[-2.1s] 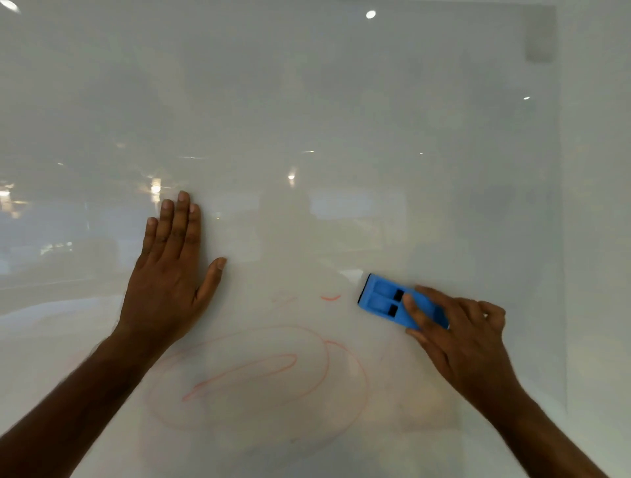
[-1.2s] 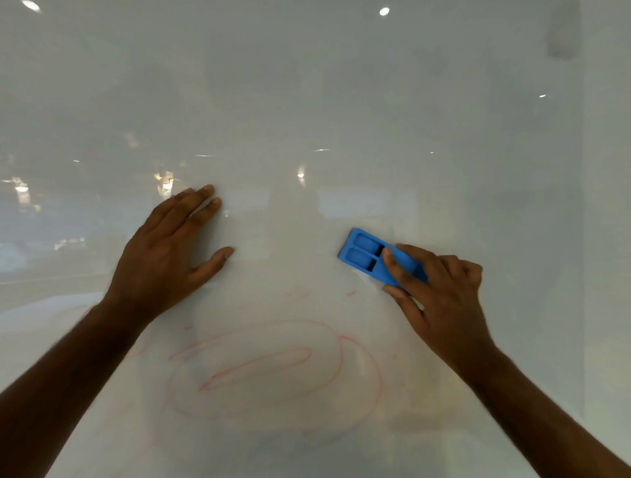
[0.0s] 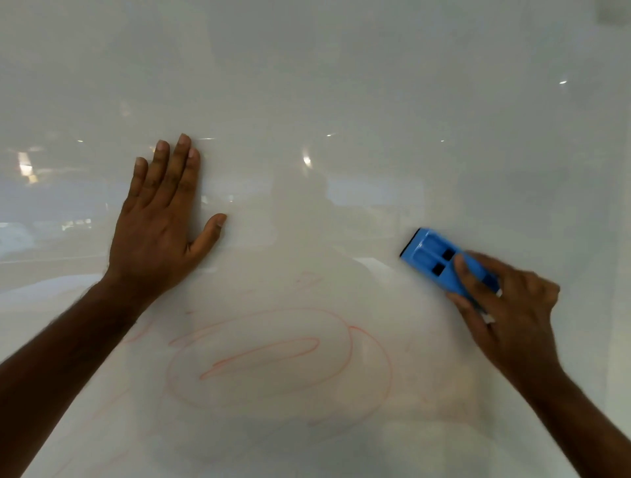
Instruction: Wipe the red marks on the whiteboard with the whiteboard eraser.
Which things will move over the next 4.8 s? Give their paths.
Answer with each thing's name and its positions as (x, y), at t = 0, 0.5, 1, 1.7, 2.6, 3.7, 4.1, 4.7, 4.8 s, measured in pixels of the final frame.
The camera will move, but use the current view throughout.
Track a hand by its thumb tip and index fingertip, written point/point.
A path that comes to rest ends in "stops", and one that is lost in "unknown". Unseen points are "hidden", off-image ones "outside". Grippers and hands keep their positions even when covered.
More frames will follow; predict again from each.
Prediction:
blue whiteboard eraser: (447, 268) (437, 317) (308, 286) (306, 283) (304, 327) (187, 297) (221, 303) (206, 332) (213, 285)
left hand: (216, 210)/(183, 149) (213, 210)/(184, 152) (210, 209)/(183, 151) (207, 209)/(182, 152) (186, 216)/(179, 161) (62, 230)/(33, 170) (31, 237)/(13, 180) (26, 238)/outside (26, 238)/outside
right hand: (456, 292)/(462, 256) (450, 337)/(451, 300) (319, 313)/(317, 275) (322, 313)/(317, 277) (317, 343)/(303, 313) (198, 330)/(187, 292) (229, 317)/(223, 283) (222, 342)/(209, 310) (224, 306)/(218, 271)

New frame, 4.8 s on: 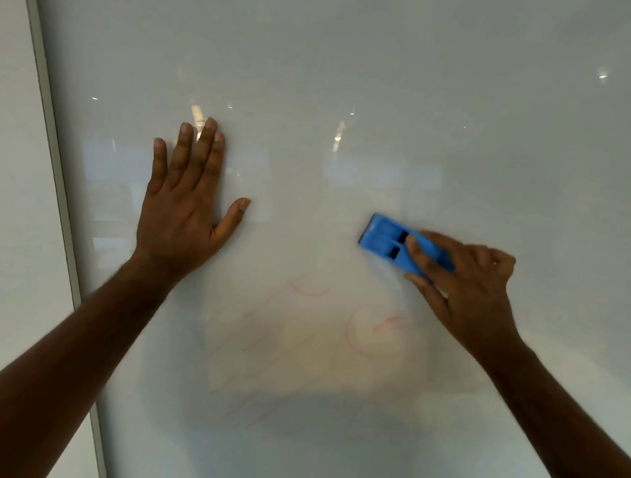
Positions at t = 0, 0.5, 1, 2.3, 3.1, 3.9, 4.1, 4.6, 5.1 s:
blue whiteboard eraser: (404, 248) (327, 305) (289, 264) (250, 296) (242, 324) (306, 288) (316, 341) (388, 283) (434, 330)
left hand: (237, 193)/(206, 133) (227, 188)/(187, 133) (226, 190)/(185, 134) (188, 214)/(166, 160) (185, 217)/(162, 165) (183, 224)/(156, 173) (188, 245)/(155, 195) (233, 247)/(194, 197) (266, 248)/(233, 200)
right hand: (414, 268)/(414, 236) (342, 319)/(333, 292) (303, 284)/(297, 251) (262, 319)/(247, 290) (255, 342)/(232, 319) (314, 312)/(309, 283) (333, 356)/(319, 334) (394, 302)/(397, 271) (441, 341)/(439, 315)

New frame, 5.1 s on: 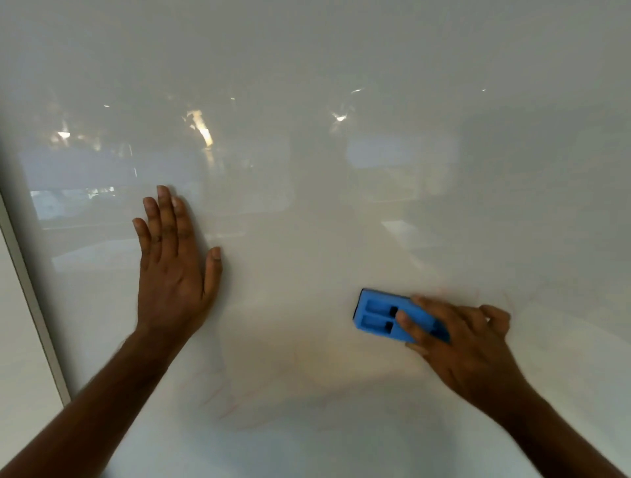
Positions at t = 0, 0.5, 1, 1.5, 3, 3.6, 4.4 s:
blue whiteboard eraser: (399, 318) (391, 316) (457, 252) (537, 274) outside (616, 334) (586, 322)
left hand: (213, 244)/(171, 198) (266, 237)/(226, 188) (294, 235)/(256, 183) (323, 237)/(289, 185) (383, 254)/(347, 200) (392, 253)/(357, 201) (392, 255)/(359, 203)
right hand: (409, 330)/(403, 303) (402, 335)/(395, 309) (460, 278)/(465, 246) (542, 296)/(545, 263) outside (625, 353)/outside (594, 342)/(599, 301)

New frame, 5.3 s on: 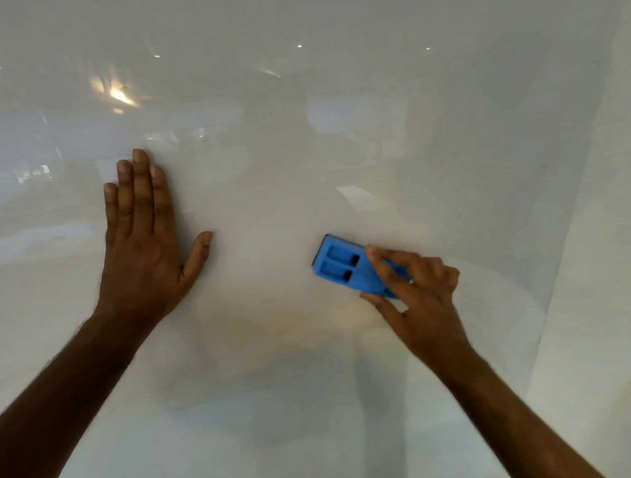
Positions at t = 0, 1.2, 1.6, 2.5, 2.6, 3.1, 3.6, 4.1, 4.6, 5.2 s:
blue whiteboard eraser: (359, 268) (319, 388) (280, 274) (230, 326) (242, 381) (264, 308) (245, 410) (180, 298) (237, 378) (174, 415)
left hand: (203, 226)/(147, 166) (201, 232)/(147, 173) (198, 231)/(149, 174) (96, 226)/(20, 163) (95, 227)/(23, 166) (95, 225)/(25, 167) (93, 228)/(25, 168) (91, 228)/(27, 169) (1, 241)/outside outside
right hand: (368, 291)/(372, 248) (333, 388)/(314, 373) (290, 293)/(290, 249) (245, 350)/(232, 319) (263, 382)/(236, 366) (270, 324)/(262, 285) (270, 409)/(237, 395) (189, 328)/(180, 285) (250, 385)/(234, 355) (194, 429)/(171, 395)

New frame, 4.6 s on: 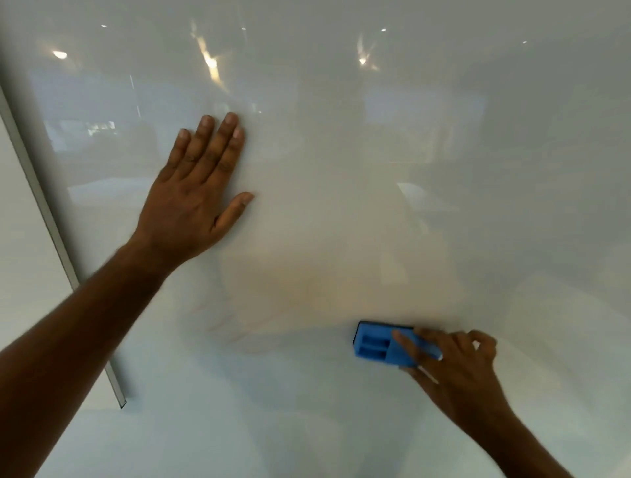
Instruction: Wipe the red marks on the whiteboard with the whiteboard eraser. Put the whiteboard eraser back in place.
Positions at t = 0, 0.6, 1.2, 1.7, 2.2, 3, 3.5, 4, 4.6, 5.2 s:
blue whiteboard eraser: (395, 345) (326, 365) (285, 281) (300, 309) (237, 354) (208, 349) (238, 273) (317, 326) (578, 257) outside
left hand: (245, 186)/(225, 126) (222, 189)/(221, 138) (190, 175)/(139, 119) (189, 178)/(141, 122) (186, 186)/(146, 128) (185, 189)/(148, 133) (182, 190)/(148, 134) (198, 208)/(152, 155) (358, 303)/(332, 246) (469, 464)/(445, 400)
right hand: (403, 354)/(399, 324) (339, 381)/(328, 347) (288, 302)/(297, 260) (303, 320)/(304, 281) (249, 371)/(234, 338) (221, 368)/(205, 330) (247, 302)/(242, 257) (334, 342)/(314, 304) (582, 286)/(615, 245) outside

